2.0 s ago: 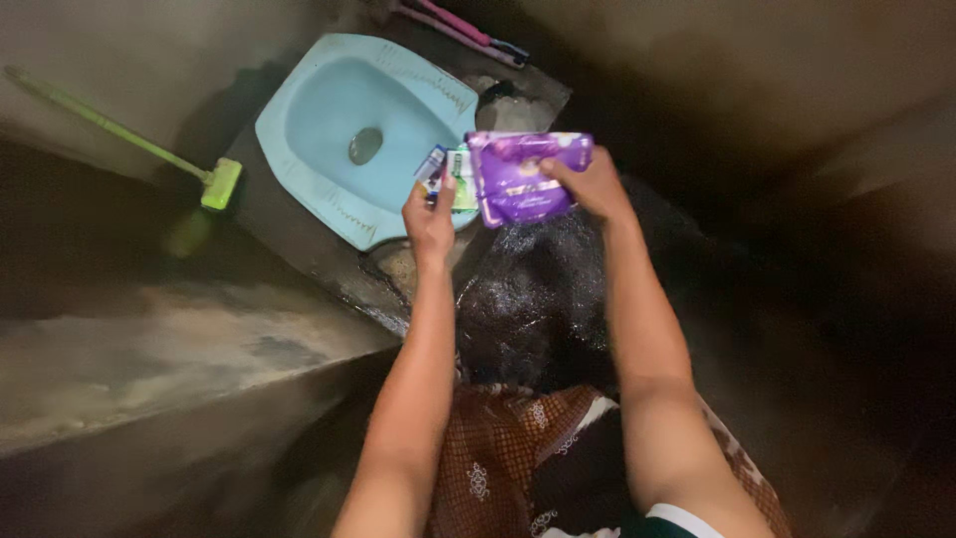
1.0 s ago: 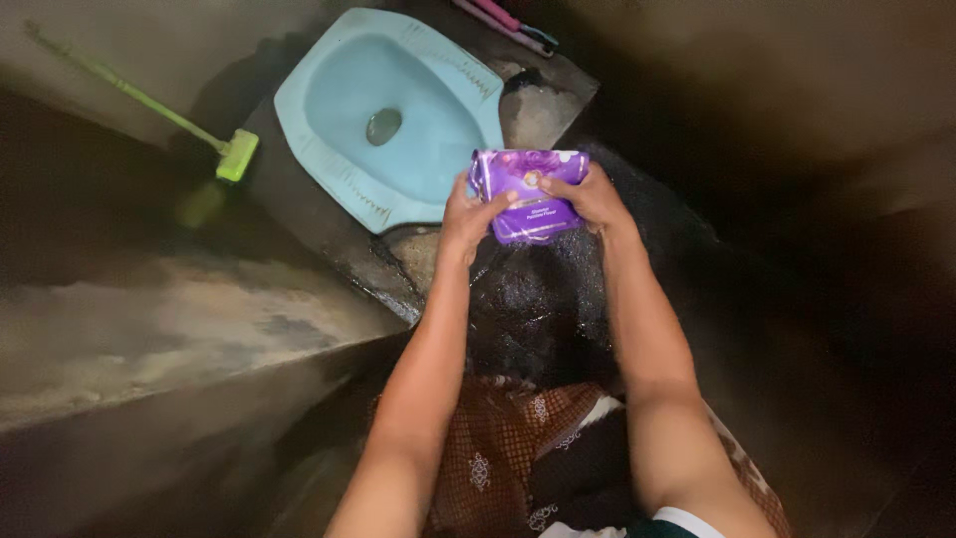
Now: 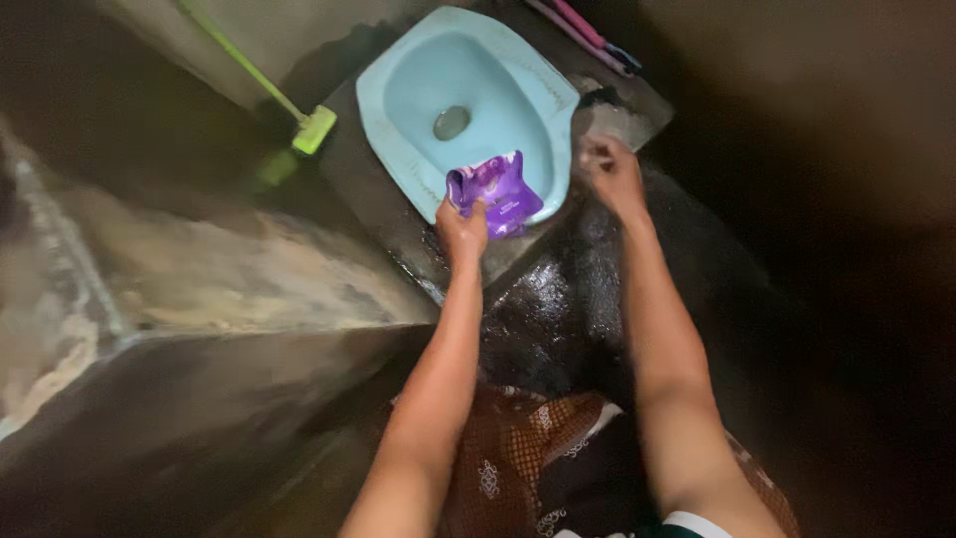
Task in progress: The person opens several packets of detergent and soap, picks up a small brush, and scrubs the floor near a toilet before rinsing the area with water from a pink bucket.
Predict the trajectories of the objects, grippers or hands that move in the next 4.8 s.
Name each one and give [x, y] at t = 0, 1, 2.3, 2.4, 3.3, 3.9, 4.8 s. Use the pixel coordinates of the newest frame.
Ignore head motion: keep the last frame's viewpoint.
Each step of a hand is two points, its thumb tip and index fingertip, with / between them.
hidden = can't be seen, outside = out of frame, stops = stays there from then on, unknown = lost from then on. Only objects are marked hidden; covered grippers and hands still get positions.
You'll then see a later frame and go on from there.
purple detergent pouch: [496, 194] [538, 284] hidden hidden [537, 378] [505, 389] [572, 350]
lime green long-handled scrub brush: [257, 75] [260, 81] [332, 117] [357, 110] [623, 415] [579, 449] [511, 409]
left hand: [481, 200]/[471, 188] [483, 279]/[476, 264] [486, 256]/[479, 246] [482, 247]/[475, 237] [515, 377]/[514, 369] [480, 390]/[474, 375] [545, 357]/[539, 337]
right hand: [583, 157]/[590, 135] [233, 68]/[249, 45] [334, 120]/[332, 123] [373, 137]/[371, 122] [602, 443]/[612, 440] [535, 469]/[533, 463] [450, 447]/[433, 451]

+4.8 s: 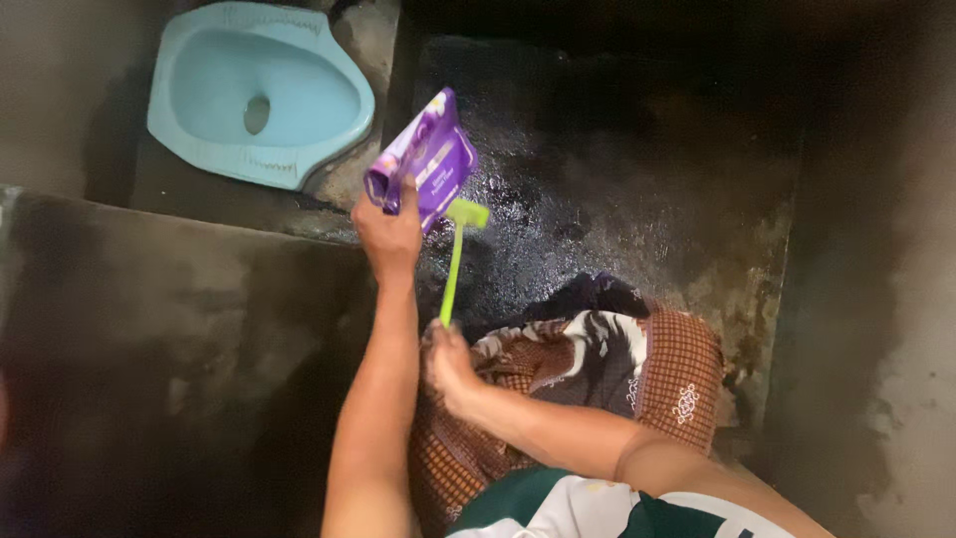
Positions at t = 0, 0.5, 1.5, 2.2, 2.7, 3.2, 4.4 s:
purple detergent pouch: [426, 161] [468, 134] [433, 192] [415, 252] [413, 230] [414, 233] [401, 232]
lime green long-handled scrub brush: [454, 266] [442, 271] hidden [524, 244] [512, 234] [501, 191] [462, 82]
left hand: [410, 179]/[400, 172] [450, 148]/[436, 134] [410, 214]/[394, 199] [401, 266]/[389, 258] [400, 242]/[390, 237] [401, 248]/[393, 247] [391, 248]/[383, 243]
right hand: [438, 329]/[430, 342] [401, 409]/[391, 417] [365, 317]/[354, 330] [538, 286]/[541, 264] [519, 283]/[526, 257] [503, 234]/[513, 213] [481, 114]/[482, 99]

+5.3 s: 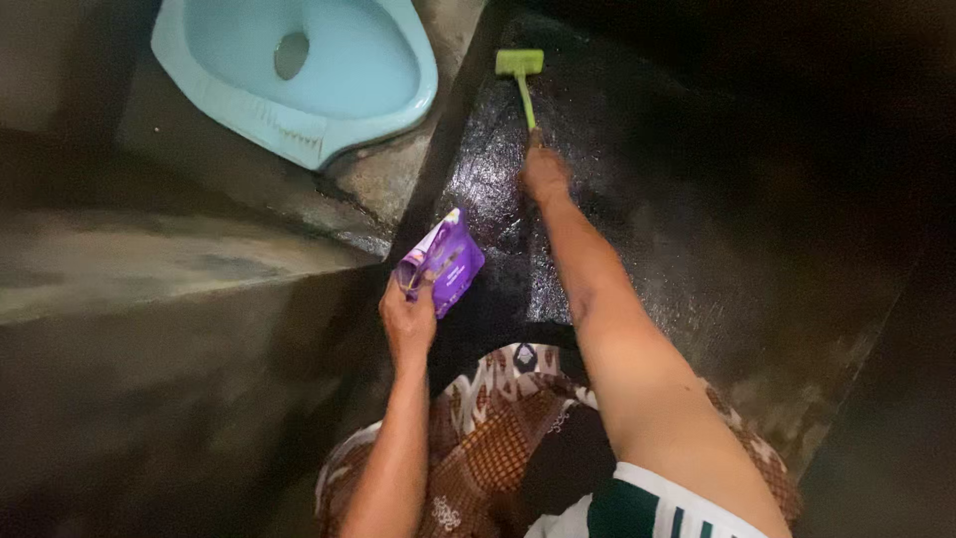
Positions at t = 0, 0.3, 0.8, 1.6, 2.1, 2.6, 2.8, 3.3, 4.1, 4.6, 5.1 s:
purple detergent pouch: [445, 263] [466, 246] [475, 251] [489, 250] [478, 246] [490, 243] [496, 243] [496, 244] [507, 244] [505, 250] [515, 254]
lime green long-handled scrub brush: [527, 102] [529, 156] [528, 163] [549, 254] [558, 219] [566, 233] [567, 238] [595, 173] [606, 212] [645, 173] [623, 232]
left hand: [427, 274]/[418, 267] [451, 255]/[438, 243] [457, 260]/[450, 249] [470, 258]/[466, 244] [456, 261]/[448, 243] [467, 255]/[463, 239] [472, 254]/[469, 240] [474, 256]/[469, 243] [486, 255]/[482, 239] [482, 259]/[476, 246] [494, 261]/[490, 250]
right hand: [535, 166]/[540, 136] [537, 218]/[542, 185] [535, 203]/[542, 199] [546, 297]/[550, 307] [553, 269]/[571, 248] [553, 299]/[566, 272] [553, 306]/[568, 278] [576, 230]/[596, 204] [588, 266]/[605, 242] [624, 225]/[644, 199] [599, 286]/[622, 264]

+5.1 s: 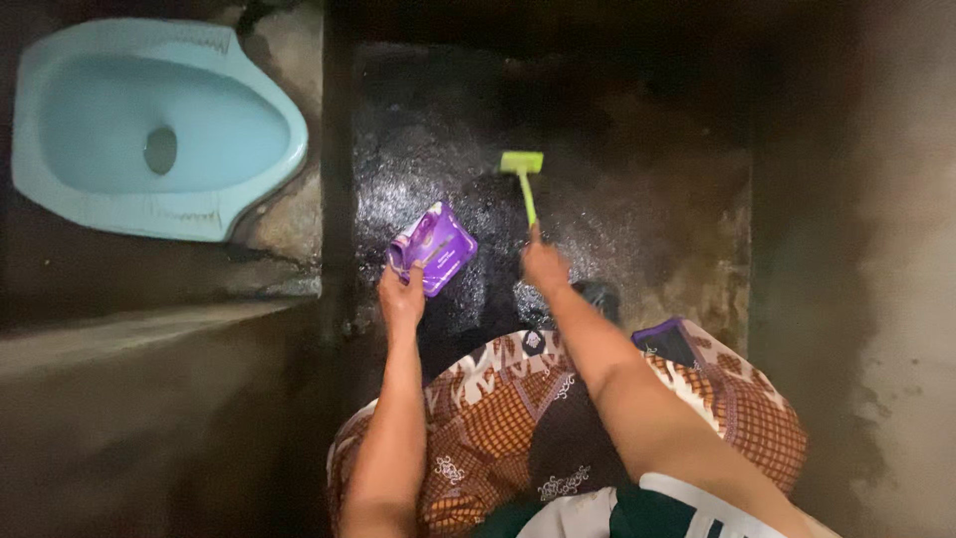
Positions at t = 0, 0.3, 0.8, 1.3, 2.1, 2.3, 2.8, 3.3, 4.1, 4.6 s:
purple detergent pouch: [435, 248] [421, 255] [434, 246] [411, 250] [436, 235] [448, 236] [482, 203] [494, 191] [490, 177] [465, 177]
lime green long-handled scrub brush: [527, 196] [566, 101] [520, 204] [540, 114] [520, 96] [580, 90] [621, 96] [621, 100] [592, 126] [742, 112]
left hand: [418, 261]/[411, 253] [403, 272]/[398, 261] [417, 258]/[409, 247] [394, 275]/[388, 266] [417, 254]/[410, 243] [429, 253]/[421, 239] [465, 219]/[460, 220] [474, 212]/[465, 213] [471, 198]/[463, 193] [452, 199]/[442, 191]
right hand: [525, 250]/[539, 224] [569, 151]/[580, 122] [514, 265]/[529, 234] [549, 165]/[554, 134] [541, 142]/[539, 133] [603, 128]/[596, 108] [637, 128]/[639, 139] [631, 148]/[632, 148] [618, 162]/[619, 170] [730, 136]/[730, 147]

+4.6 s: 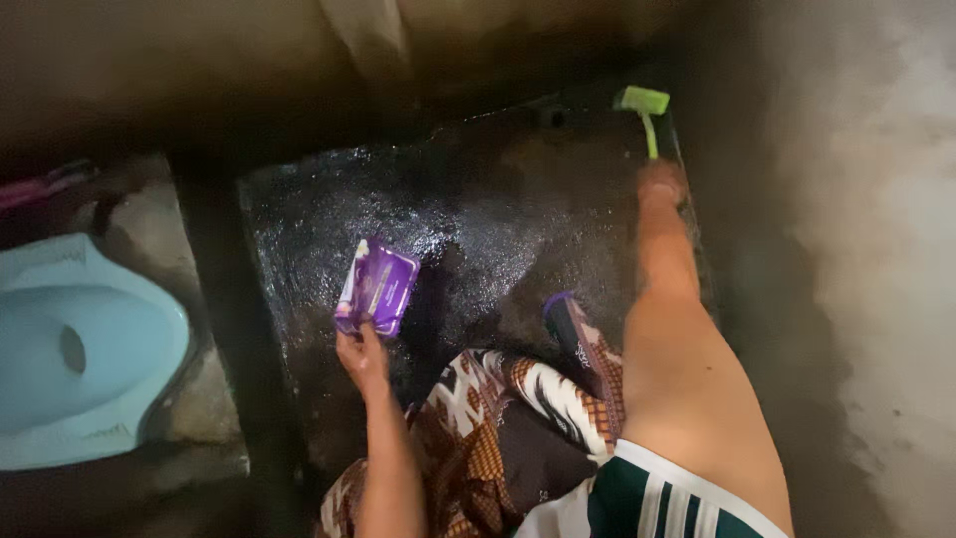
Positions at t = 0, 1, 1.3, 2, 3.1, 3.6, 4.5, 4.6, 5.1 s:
purple detergent pouch: [376, 288] [297, 365] [294, 370] [297, 374] [306, 366] [313, 365] [321, 350] [324, 351] [307, 356]
lime green long-handled scrub brush: [651, 134] [408, 185] [380, 235] [422, 216] [460, 205] [534, 157] [389, 207] [417, 182] [426, 223]
left hand: [366, 317]/[357, 307] [295, 402]/[285, 391] [293, 404]/[288, 393] [295, 406]/[281, 393] [301, 400]/[287, 386] [305, 393]/[290, 386] [313, 381]/[297, 368] [316, 383]/[298, 369] [304, 388]/[288, 378]
right hand: [644, 162]/[648, 170] [429, 218]/[443, 223] [419, 259]/[432, 255] [458, 235]/[476, 228] [493, 228]/[513, 218] [547, 192]/[562, 186] [431, 240]/[416, 216] [440, 208]/[442, 194] [457, 269]/[450, 235]

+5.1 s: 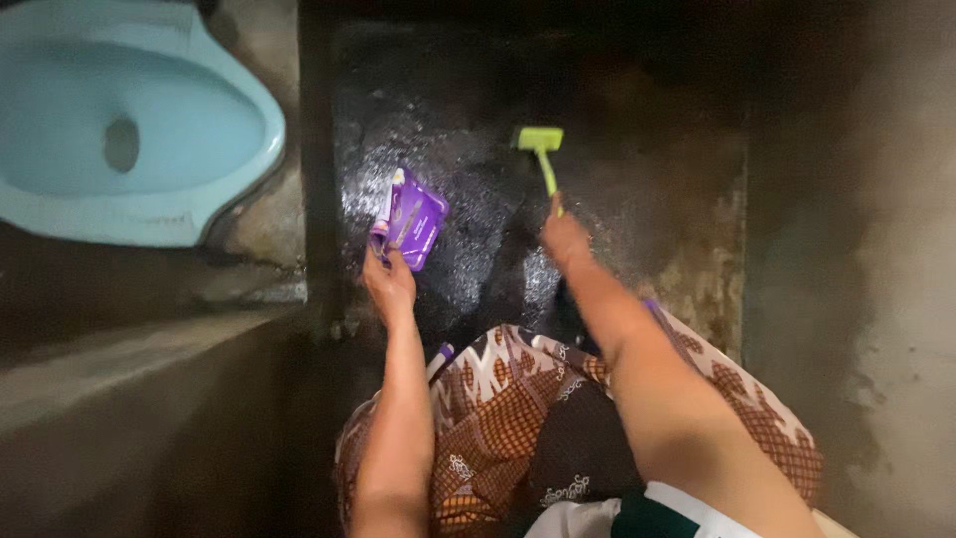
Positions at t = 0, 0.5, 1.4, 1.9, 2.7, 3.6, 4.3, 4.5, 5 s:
purple detergent pouch: [409, 218] [426, 216] [457, 214] [426, 227] [435, 222] [442, 220] [411, 229] [422, 220] [412, 211]
lime green long-handled scrub brush: [547, 170] [597, 110] [610, 192] [612, 87] [476, 167] [627, 130] [553, 121] [510, 136] [459, 165]
left hand: [392, 246]/[379, 231] [408, 245]/[399, 239] [439, 240]/[429, 232] [406, 257]/[400, 246] [415, 249]/[404, 237] [424, 246]/[408, 227] [396, 261]/[386, 246] [405, 251]/[396, 240] [395, 245]/[388, 232]
right hand: [554, 227]/[562, 193] [598, 157]/[608, 128] [604, 251]/[619, 215] [615, 140]/[624, 107] [500, 225]/[495, 190] [626, 168]/[633, 161] [550, 172]/[558, 157] [524, 195]/[529, 169] [496, 201]/[485, 177]

